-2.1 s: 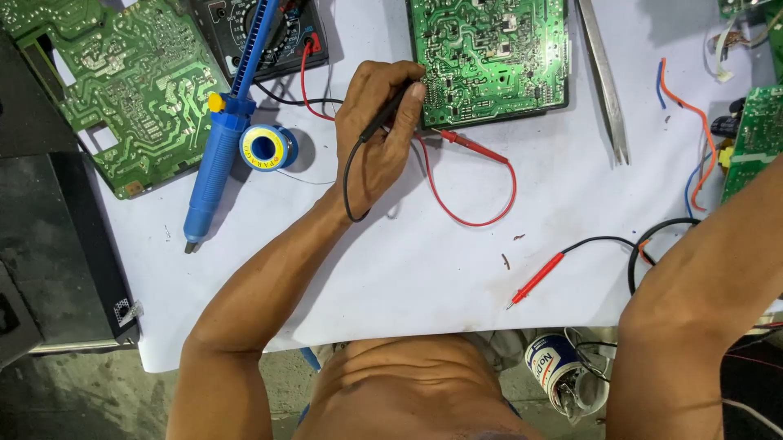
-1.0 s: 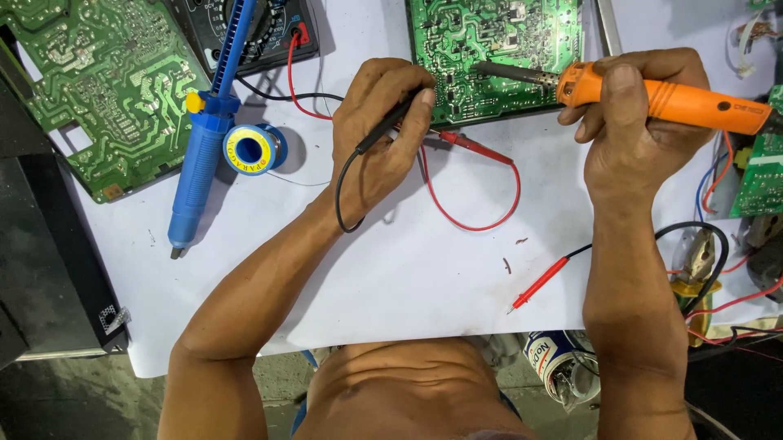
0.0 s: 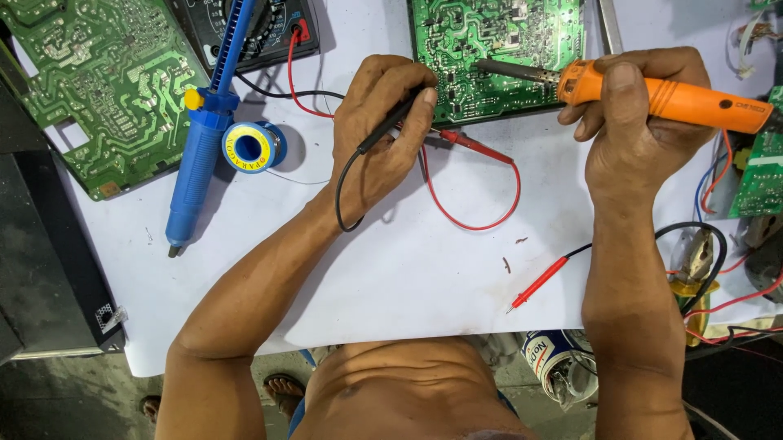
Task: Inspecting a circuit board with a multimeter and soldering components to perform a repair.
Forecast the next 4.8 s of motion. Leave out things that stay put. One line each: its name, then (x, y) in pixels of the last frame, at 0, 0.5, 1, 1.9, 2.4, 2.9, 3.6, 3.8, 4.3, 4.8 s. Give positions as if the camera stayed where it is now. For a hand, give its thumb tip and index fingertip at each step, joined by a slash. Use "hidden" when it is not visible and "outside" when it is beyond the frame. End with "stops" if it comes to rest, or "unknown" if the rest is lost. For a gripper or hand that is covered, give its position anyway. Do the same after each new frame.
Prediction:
orange soldering iron: (642, 93) (640, 94) (686, 83) (658, 90) (709, 70) (632, 101) (625, 112) (633, 97) (626, 100) (622, 108)
blue desoldering pump: (210, 116) (210, 116) (210, 116) (429, 222) (427, 174) (424, 131) (416, 5) (416, 6) (419, 9) (418, 12)
black multimeter probe: (388, 121) (391, 126) (449, 199) stops
left hand: (427, 91)/(434, 86) (431, 100)/(436, 81) (235, 124)/(147, 96) (395, 225)/(401, 213) (437, 220)/(434, 160) unknown
right hand: (623, 67)/(620, 69) (619, 70)/(618, 72) (695, 60)/(667, 61) (713, 124)/(676, 44) (701, 77)/(685, 34) (617, 77)/(607, 76) (607, 84)/(601, 80) (615, 70)/(606, 71) (602, 79)/(596, 76) (594, 87)/(594, 81)

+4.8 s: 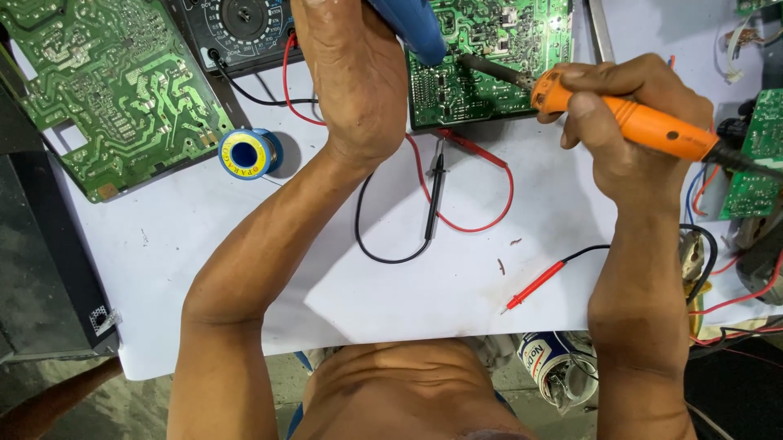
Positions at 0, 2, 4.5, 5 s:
orange soldering iron: (609, 112) hidden hidden (634, 80)
blue desoldering pump: (406, 18) (460, 50) (507, 89) (521, 173)
left hand: outside (476, 82)/(450, 52) (556, 141)/(505, 72) (498, 173)/(514, 150)
right hand: (581, 92)/(582, 86) outside unknown

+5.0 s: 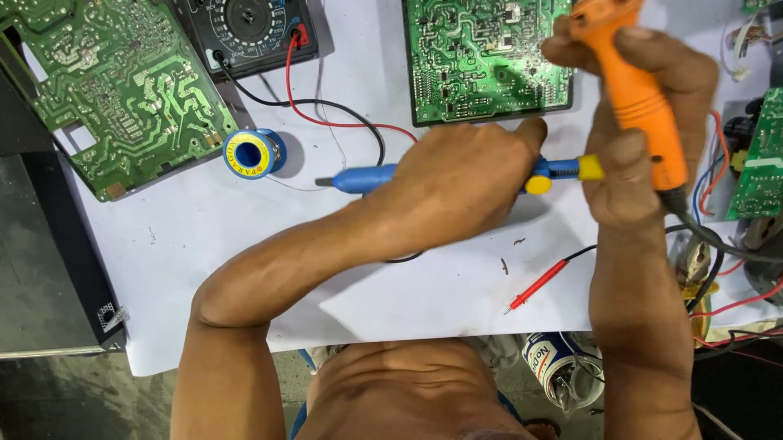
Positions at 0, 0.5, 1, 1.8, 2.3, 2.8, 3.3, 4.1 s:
orange soldering iron: (630, 79) (630, 96) (632, 106) (632, 103) (618, 91) (619, 92) (617, 90) hidden
blue desoldering pump: (520, 174) (406, 18) (404, 26) (404, 27) (405, 17) (407, 17) (404, 14) (373, 3)
left hand: (497, 173)/(514, 150) outside outside/(354, 15) outside/(365, 11) outside/(332, 6) outside/(330, 3) outside/(324, 13) (466, 66)/(424, 13)
right hand: (629, 141)/(629, 46) (601, 82)/(612, 61) (608, 84)/(613, 86) (611, 75)/(617, 83) (592, 67)/(602, 77) (594, 63)/(608, 81) (588, 68)/(597, 74) outside

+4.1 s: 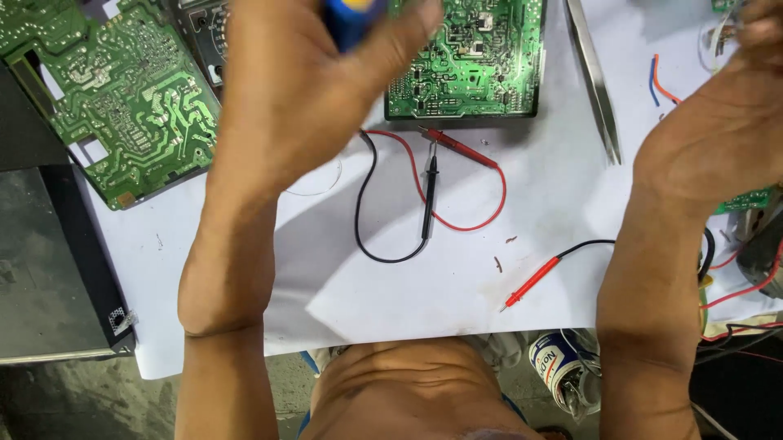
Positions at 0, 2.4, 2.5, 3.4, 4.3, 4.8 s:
blue desoldering pump: (352, 15) (347, 60) (341, 62) (328, 68) stops
black multimeter probe: (429, 199) (429, 199) (429, 199) (366, 218) (399, 73) (399, 81)
red multimeter probe: (462, 149) (462, 149) (462, 149) (503, 143) (519, 65) (518, 83)
left hand: (445, 69)/(404, 22) (371, 70)/(336, 14) (365, 70)/(342, 23) (407, 180)/(403, 165) (439, 61)/(436, 56) (442, 71)/(439, 63)

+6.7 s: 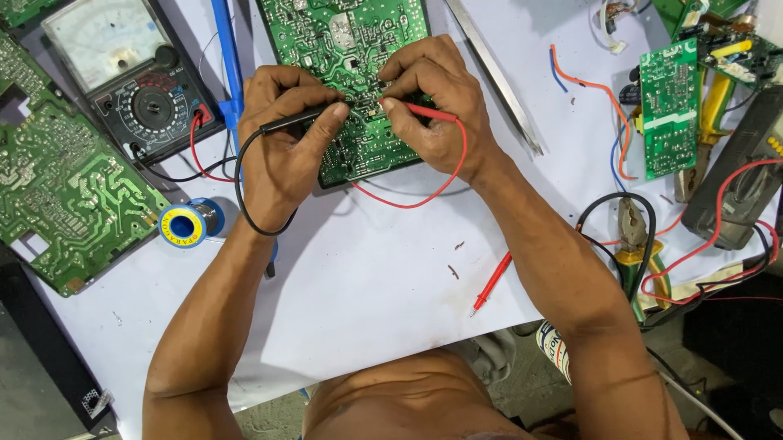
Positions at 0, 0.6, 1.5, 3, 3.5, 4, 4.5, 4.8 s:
black multimeter probe: (297, 117) (295, 118) (301, 120) (309, 119) (310, 122) (333, 165) (269, 152) (281, 163)
red multimeter probe: (423, 111) (421, 109) (410, 108) (407, 105) (408, 106) (372, 161) (291, 156) (290, 161)
long metal tweezers: (492, 67) (492, 67) (492, 67) (492, 67) (492, 67) (492, 67) (479, 48) (503, 21)
left hand: (342, 105)/(339, 96) (335, 106)/(338, 97) (337, 105)/(333, 85) (339, 106)/(334, 82) (341, 105)/(334, 84) (341, 141)/(344, 91) (285, 100)/(305, 79) (297, 98)/(312, 72)
right hand: (386, 100)/(391, 103) (384, 91)/(383, 87) (372, 93)/(374, 85) (372, 91)/(372, 79) (373, 91)/(371, 82) (336, 163)/(346, 123) (484, 76)/(508, 68) (489, 20)/(527, 6)

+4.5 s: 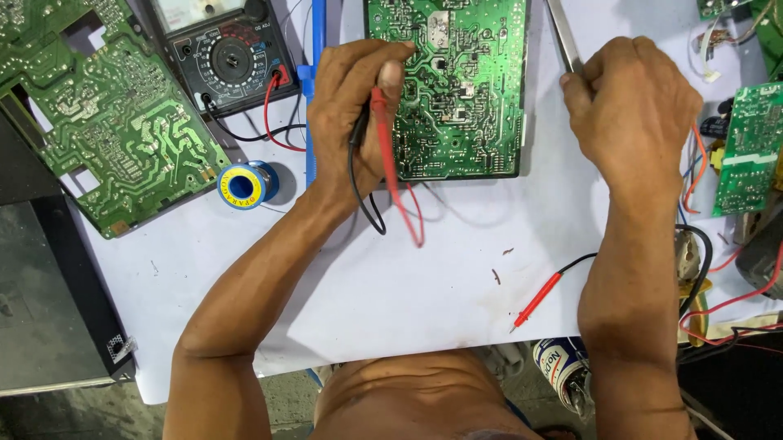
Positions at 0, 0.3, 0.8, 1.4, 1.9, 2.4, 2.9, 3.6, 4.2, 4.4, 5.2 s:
black multimeter probe: (361, 125) (366, 137) (399, 128) (402, 131) (406, 133) stops
red multimeter probe: (383, 132) (376, 138) (453, 140) (464, 146) stops
long metal tweezers: (568, 51) (624, 27) (593, 55) (627, 86) (614, 107) (623, 93) (620, 118) (622, 106) (621, 116) stops
left hand: (395, 73)/(412, 54) (402, 73)/(417, 48) (425, 87)/(427, 65) stops
right hand: (566, 81)/(594, 77) (607, 23)/(655, 14) (587, 56)/(571, 43) (500, 59)/(507, 52) (484, 53)/(483, 45) (478, 60)/(477, 57) (480, 68)/(476, 63) (481, 70)/(477, 70) (478, 76)/(475, 76) (473, 78)/(472, 78) (476, 85)/(475, 84)

